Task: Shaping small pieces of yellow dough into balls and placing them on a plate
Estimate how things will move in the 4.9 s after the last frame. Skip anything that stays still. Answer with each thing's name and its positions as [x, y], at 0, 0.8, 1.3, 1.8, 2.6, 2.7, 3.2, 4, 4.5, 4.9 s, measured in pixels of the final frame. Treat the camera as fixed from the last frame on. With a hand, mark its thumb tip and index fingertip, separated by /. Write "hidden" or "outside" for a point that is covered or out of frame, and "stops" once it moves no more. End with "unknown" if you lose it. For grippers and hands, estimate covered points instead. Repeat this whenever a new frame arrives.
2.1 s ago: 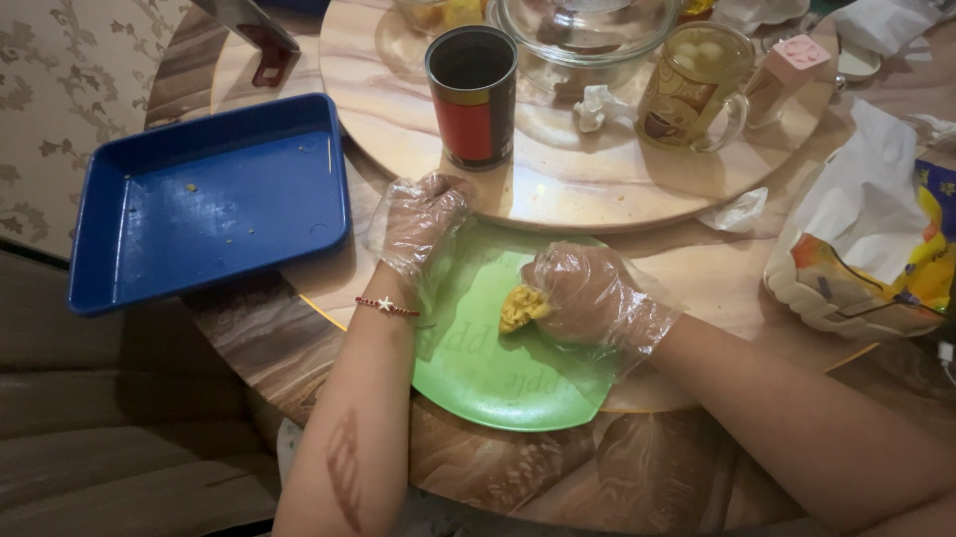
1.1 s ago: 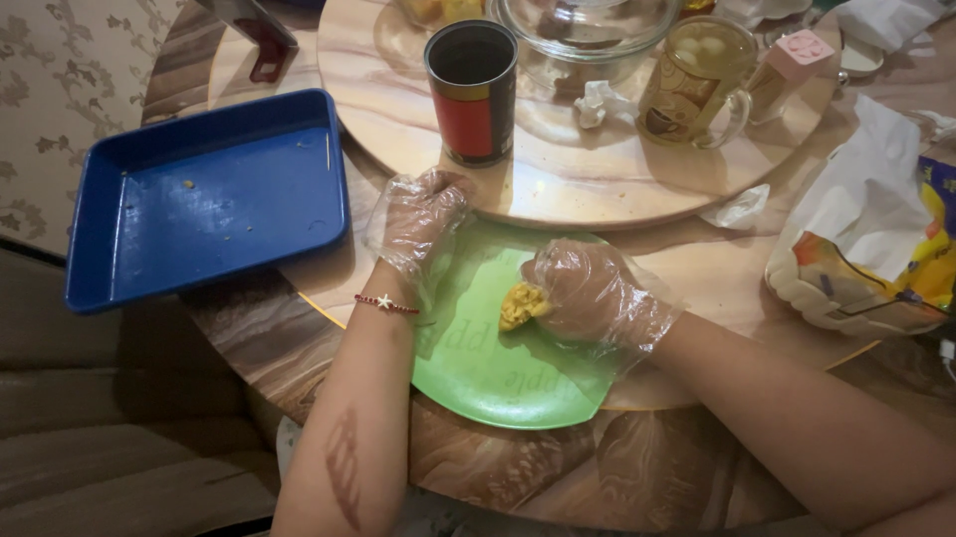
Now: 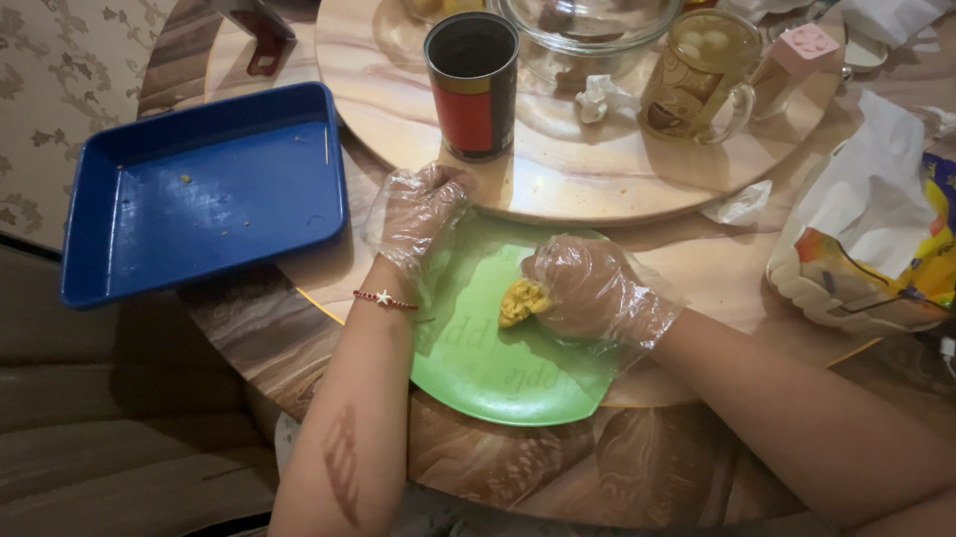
yellow dough lump: [523, 301] [523, 300] [524, 300] [525, 300] [525, 301] [525, 301] [526, 300] [532, 302] [518, 334] [528, 313]
left hand: [476, 176]/[472, 176] [475, 174]/[469, 173] [477, 174]/[471, 172] [476, 177]/[473, 176] [480, 173]/[473, 172] [480, 172]/[473, 172] [475, 174]/[473, 174] [473, 184]/[469, 176] stops
right hand: [527, 319]/[529, 276] [528, 322]/[528, 276] [527, 322]/[527, 273] [528, 324]/[527, 274] [525, 326]/[523, 273] [525, 327]/[523, 274] [525, 328]/[521, 272] [522, 329]/[520, 263] [505, 343]/[522, 318] [494, 356]/[514, 253]

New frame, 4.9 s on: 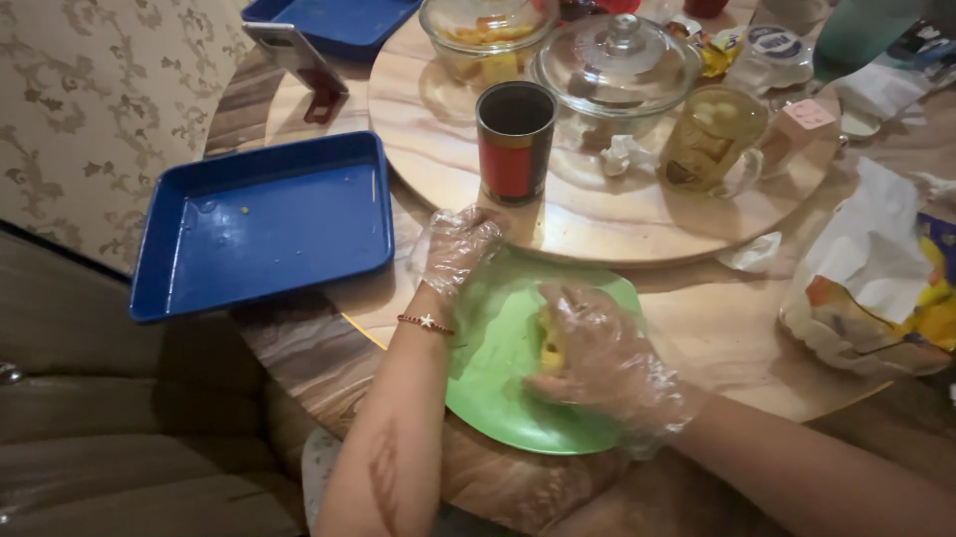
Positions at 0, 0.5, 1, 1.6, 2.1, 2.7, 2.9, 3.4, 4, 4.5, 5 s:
yellow dough lump: [553, 346] [545, 360] [548, 331] [545, 364] [578, 354] [595, 364] [582, 363] [584, 298] [569, 327] stops
right hand: [519, 385]/[541, 290] [538, 373]/[535, 334] [544, 350]/[535, 298] [533, 373]/[556, 361] [572, 338]/[575, 329] [567, 370]/[567, 327] [568, 352]/[568, 361] [560, 314]/[554, 286] [560, 337]/[554, 308] [570, 322]/[558, 309] [574, 316]/[548, 305]

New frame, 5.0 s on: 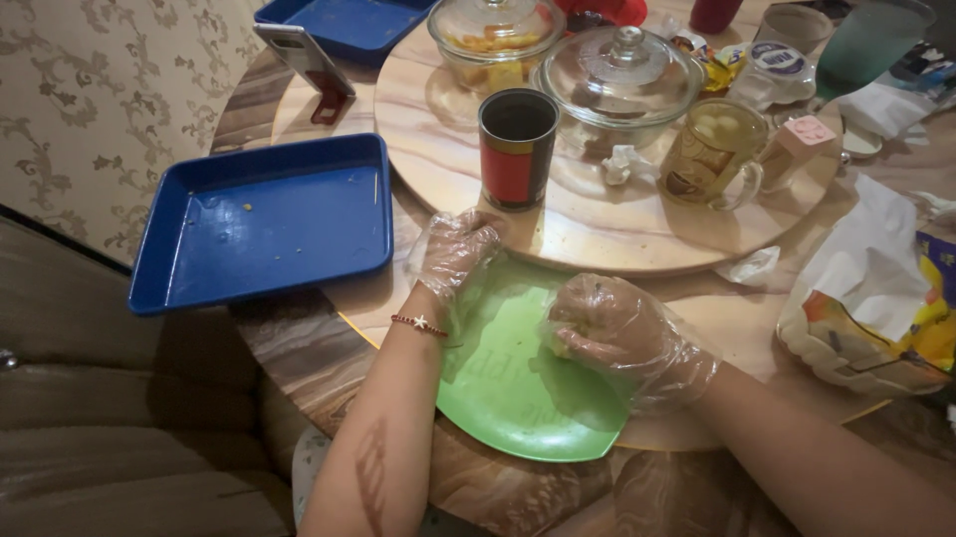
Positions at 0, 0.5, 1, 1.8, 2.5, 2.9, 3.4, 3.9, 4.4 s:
yellow dough lump: [560, 340] [560, 339] [561, 341] [562, 340] [558, 342] [559, 308] [560, 355] [552, 337] [558, 339]
right hand: [566, 323]/[541, 311] [564, 323]/[542, 312] [569, 321]/[542, 310] [566, 322]/[546, 311] [547, 357]/[555, 323] [554, 324]/[538, 294] [526, 367]/[540, 332] [544, 323]/[553, 330] [542, 350]/[567, 348]

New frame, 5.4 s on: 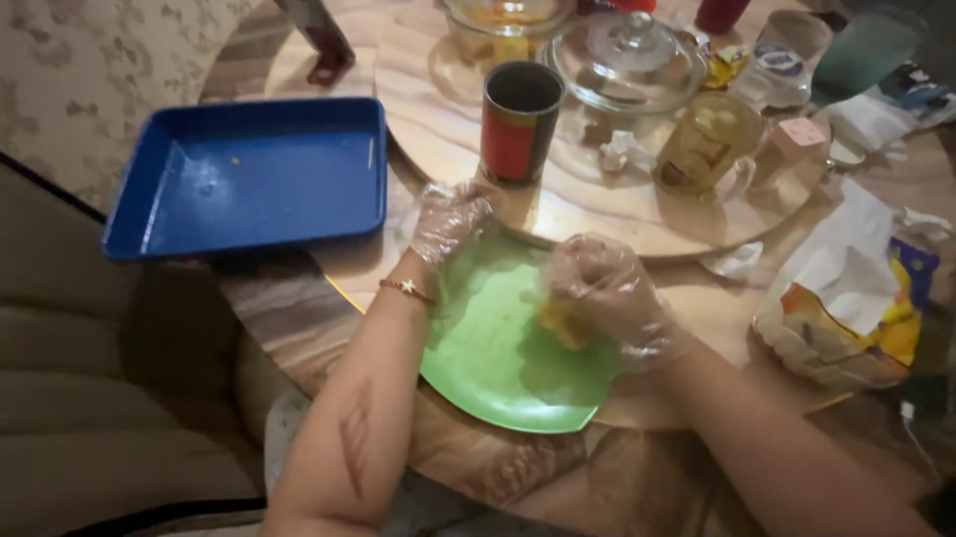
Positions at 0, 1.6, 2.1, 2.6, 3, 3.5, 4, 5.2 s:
yellow dough lump: [562, 319] hidden [544, 299] [531, 327] [524, 341] [559, 317] [547, 337] [514, 308]
left hand: [493, 191]/[492, 185] [487, 229]/[494, 203] [492, 196]/[487, 194] [493, 200]/[488, 193] [495, 195]/[492, 192] [492, 213]/[494, 198] [490, 198]/[492, 188] [494, 210]/[497, 201]
right hand: [546, 288]/[555, 294] [520, 336]/[528, 313] [538, 276]/[550, 282] [508, 344]/[522, 307] [516, 339]/[534, 325] [546, 294]/[552, 310] [525, 350]/[519, 291] [499, 309]/[526, 296]

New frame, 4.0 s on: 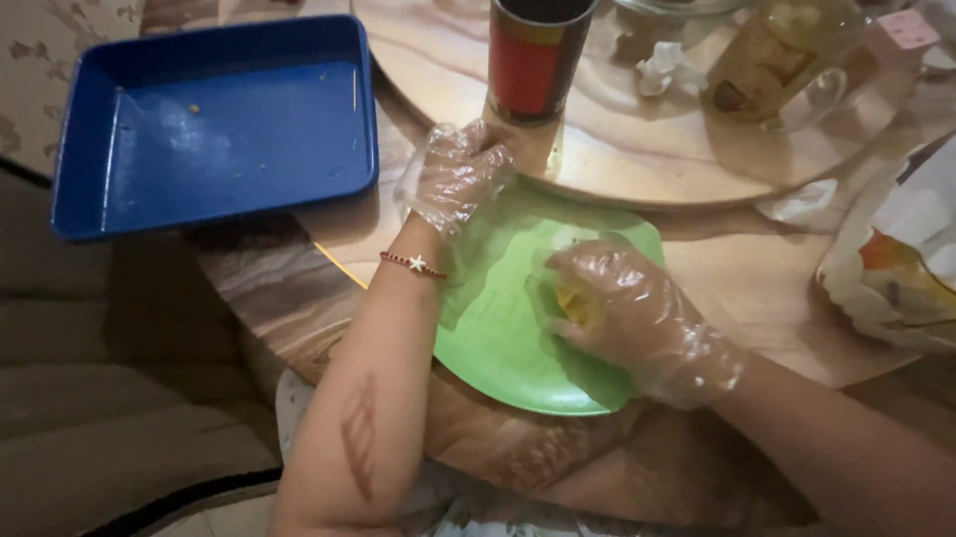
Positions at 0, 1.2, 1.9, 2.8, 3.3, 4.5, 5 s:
yellow dough lump: [575, 304] [535, 270] [640, 296] hidden hidden hidden [570, 288]
green plastic plate: [545, 303] [537, 297] [566, 326] [567, 341] [567, 333] [575, 303] [578, 301]
left hand: [506, 145]/[507, 131] [510, 158]/[513, 146] [518, 190]/[504, 189] [683, 332]/[665, 331] [697, 352]/[667, 324] [669, 337]/[643, 331] [592, 236]/[591, 224]
right hand: [552, 321]/[544, 257] [520, 275]/[550, 259] [630, 218]/[617, 235] [706, 155]/[658, 159] [701, 153]/[650, 169] [669, 157]/[651, 163] [691, 142]/[644, 175]

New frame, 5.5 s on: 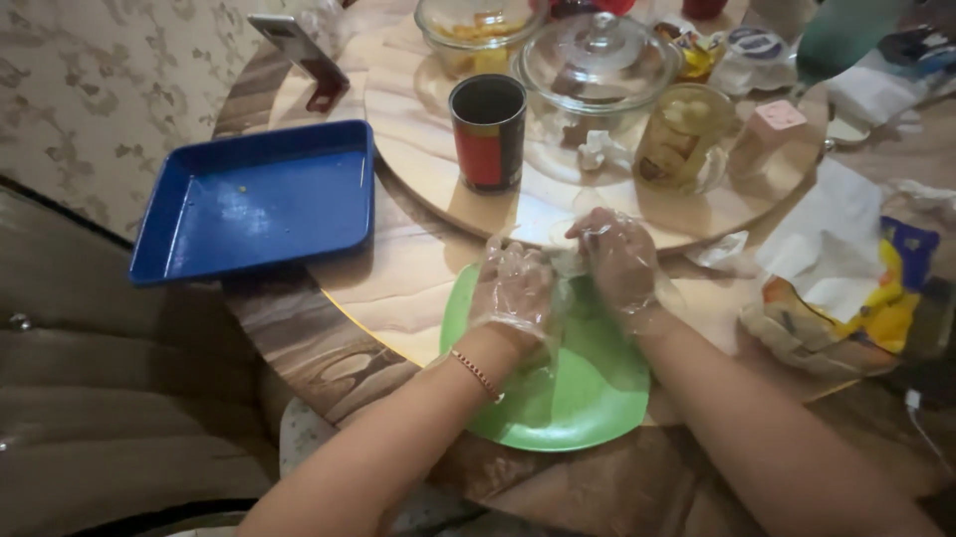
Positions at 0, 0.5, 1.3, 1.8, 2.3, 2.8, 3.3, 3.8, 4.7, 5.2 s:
yellow dough lump: [518, 335] [510, 336] [528, 314] [561, 361] [549, 365] [528, 339] [535, 324] [531, 331] [539, 345] [515, 360]
left hand: [564, 327]/[554, 283] [480, 225]/[474, 212] [505, 190]/[542, 213] [499, 197]/[549, 212] [486, 199]/[547, 217] [476, 191]/[547, 221] [484, 182]/[552, 211] [492, 189]/[550, 214] [493, 183]/[550, 215] [505, 197]/[550, 222]
right hand: [597, 214]/[570, 231] [494, 354]/[487, 303] [511, 332]/[512, 304] [544, 358]/[565, 328] [524, 392]/[544, 338] [505, 341]/[523, 333] [517, 315]/[528, 322] [513, 338]/[531, 320] [516, 309]/[525, 284] [504, 331]/[531, 327]

